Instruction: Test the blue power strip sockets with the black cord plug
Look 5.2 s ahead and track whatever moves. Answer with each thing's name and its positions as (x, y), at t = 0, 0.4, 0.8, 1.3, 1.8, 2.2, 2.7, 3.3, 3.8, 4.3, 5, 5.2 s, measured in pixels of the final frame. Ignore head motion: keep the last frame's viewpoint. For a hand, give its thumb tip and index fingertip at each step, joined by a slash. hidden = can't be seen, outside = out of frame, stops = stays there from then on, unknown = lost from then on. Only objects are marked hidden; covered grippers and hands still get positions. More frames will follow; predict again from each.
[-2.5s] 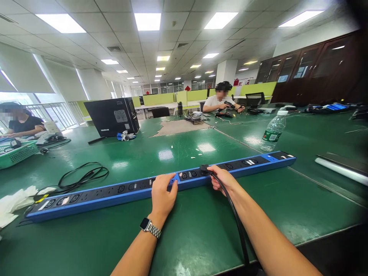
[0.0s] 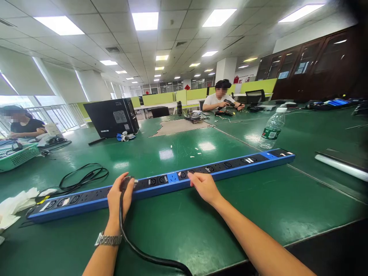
black plug with power cord: (127, 182) (138, 181) (141, 182) (142, 178) (171, 173) (172, 175) (166, 175) (176, 177) (172, 176) (179, 177) (202, 165) (203, 168)
left hand: (133, 179)/(128, 174) (142, 184)/(143, 176) (144, 186)/(143, 176) (147, 179)/(144, 172) (173, 175)/(171, 169) (175, 175)/(173, 170) (170, 173)/(168, 172) (177, 178)/(177, 169) (170, 180)/(172, 171) (177, 181)/(177, 172) stops
right hand: (188, 174)/(193, 188) (188, 175)/(192, 189) (188, 175)/(193, 189) (187, 175)/(192, 189) (187, 175)/(191, 188) (186, 177)/(191, 189) (187, 176)/(191, 189) (185, 178)/(190, 190) (183, 179)/(189, 191) (185, 173)/(182, 189) (205, 162)/(207, 172) (205, 165)/(211, 175)

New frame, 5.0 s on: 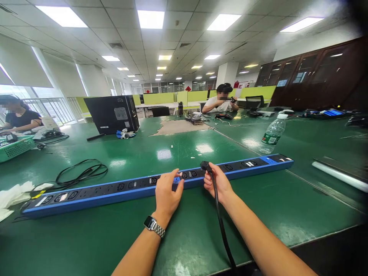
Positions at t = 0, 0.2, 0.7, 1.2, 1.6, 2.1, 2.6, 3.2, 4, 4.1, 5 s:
black plug with power cord: (205, 166) (206, 169) (206, 169) (204, 170) (200, 168) (188, 173) (144, 169) (138, 180) (146, 173) (160, 174) (176, 176)
left hand: (181, 180)/(180, 170) (180, 179)/(178, 170) (179, 180)/(180, 173) (180, 181)/(181, 174) (183, 183)/(181, 170) (191, 188)/(194, 179) (144, 167)/(142, 164) (139, 178)/(139, 173) (148, 177)/(146, 167) (160, 178)/(159, 169) (175, 178)/(178, 170)
right hand: (208, 163)/(210, 173) (207, 165)/(213, 176) (208, 164)/(215, 174) (206, 167)/(207, 177) (202, 166)/(202, 177) (192, 182)/(192, 191) (191, 175)/(192, 186) (189, 177)/(192, 188) stops

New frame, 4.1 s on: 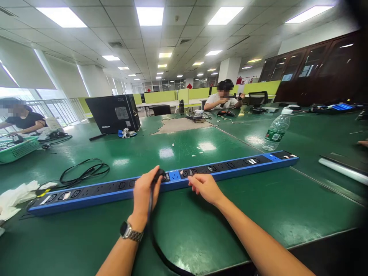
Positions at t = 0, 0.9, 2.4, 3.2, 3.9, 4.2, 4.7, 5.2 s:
black plug with power cord: (160, 173) (176, 175) (206, 168) (205, 167) (186, 179) (184, 183) (148, 172) (135, 178)
left hand: (159, 177)/(159, 167) (175, 177)/(178, 169) (178, 179)/(176, 169) (180, 180)/(180, 174) (182, 186)/(185, 172) (181, 187)/(184, 174) (154, 170)/(150, 163) (142, 175)/(139, 172)
right hand: (188, 177)/(191, 188) (187, 178)/(190, 188) (206, 165)/(214, 175) (208, 165)/(210, 173) (189, 176)/(194, 191) (189, 180)/(188, 198) (186, 178)/(191, 193) (186, 178)/(191, 193)

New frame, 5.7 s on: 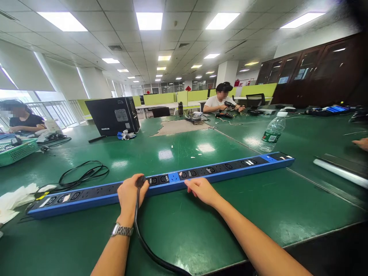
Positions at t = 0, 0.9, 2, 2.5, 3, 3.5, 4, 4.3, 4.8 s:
black plug with power cord: (141, 181) (167, 176) (174, 175) (183, 177) (207, 167) (205, 169) stops
left hand: (146, 181)/(144, 177) (171, 176)/(169, 170) (172, 180)/(172, 169) (178, 182)/(180, 171) (181, 181)/(182, 174) (180, 182)/(183, 178) stops
right hand: (185, 181)/(190, 194) (184, 181)/(189, 194) (183, 183)/(189, 195) (187, 175)/(186, 191) (210, 166)/(214, 175) (208, 168)/(215, 175) (207, 168)/(213, 176) (209, 167)/(215, 175) (205, 166)/(212, 174)

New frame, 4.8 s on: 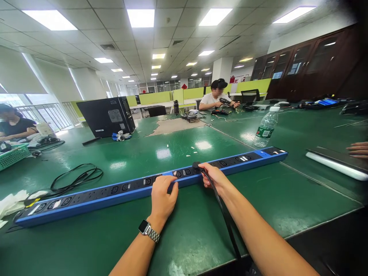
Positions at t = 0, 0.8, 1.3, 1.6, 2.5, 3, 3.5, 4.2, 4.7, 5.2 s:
black plug with power cord: (197, 166) (196, 168) (196, 168) (196, 169) (197, 169) (197, 168) (196, 168) (179, 182) (120, 175) (131, 182)
left hand: (175, 182)/(178, 180) (174, 182)/(177, 179) (173, 182)/(176, 179) (173, 182)/(176, 179) (172, 182)/(175, 180) (173, 183)/(175, 180) (173, 183)/(175, 180) (179, 189)/(181, 175) (126, 171)/(124, 169) (136, 179)/(135, 176)
right hand: (199, 164)/(205, 172) (199, 167)/(202, 175) (199, 166)/(200, 175) (199, 166)/(199, 175) (199, 168)/(201, 177) (198, 169)/(203, 180) (197, 170)/(198, 178) (188, 183)/(185, 198) (191, 176)/(192, 186) (193, 176)/(191, 176)

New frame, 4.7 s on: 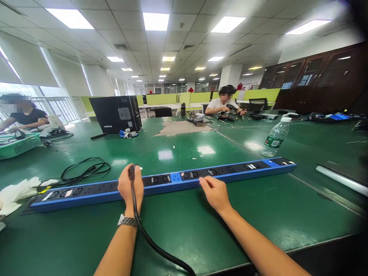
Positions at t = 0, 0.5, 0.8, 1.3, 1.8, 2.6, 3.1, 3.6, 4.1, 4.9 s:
black plug with power cord: (132, 171) (141, 179) (143, 180) (145, 180) (146, 177) (176, 176) (176, 175) (176, 175) (177, 175) (179, 176)
left hand: (138, 167)/(136, 165) (146, 176)/(145, 173) (148, 179)/(147, 173) (148, 180)/(148, 175) (153, 175)/(149, 170) (181, 175)/(177, 170) (176, 179)/(173, 169) (174, 179)/(175, 171) unknown
right hand: (200, 178)/(201, 188) (202, 179)/(199, 179) (203, 178)/(201, 180) (202, 179)/(201, 181) (202, 179)/(200, 181) (202, 178)/(200, 181) (202, 179)/(200, 181) (201, 179)/(199, 181) (202, 179)/(199, 182) (195, 183)/(194, 182)

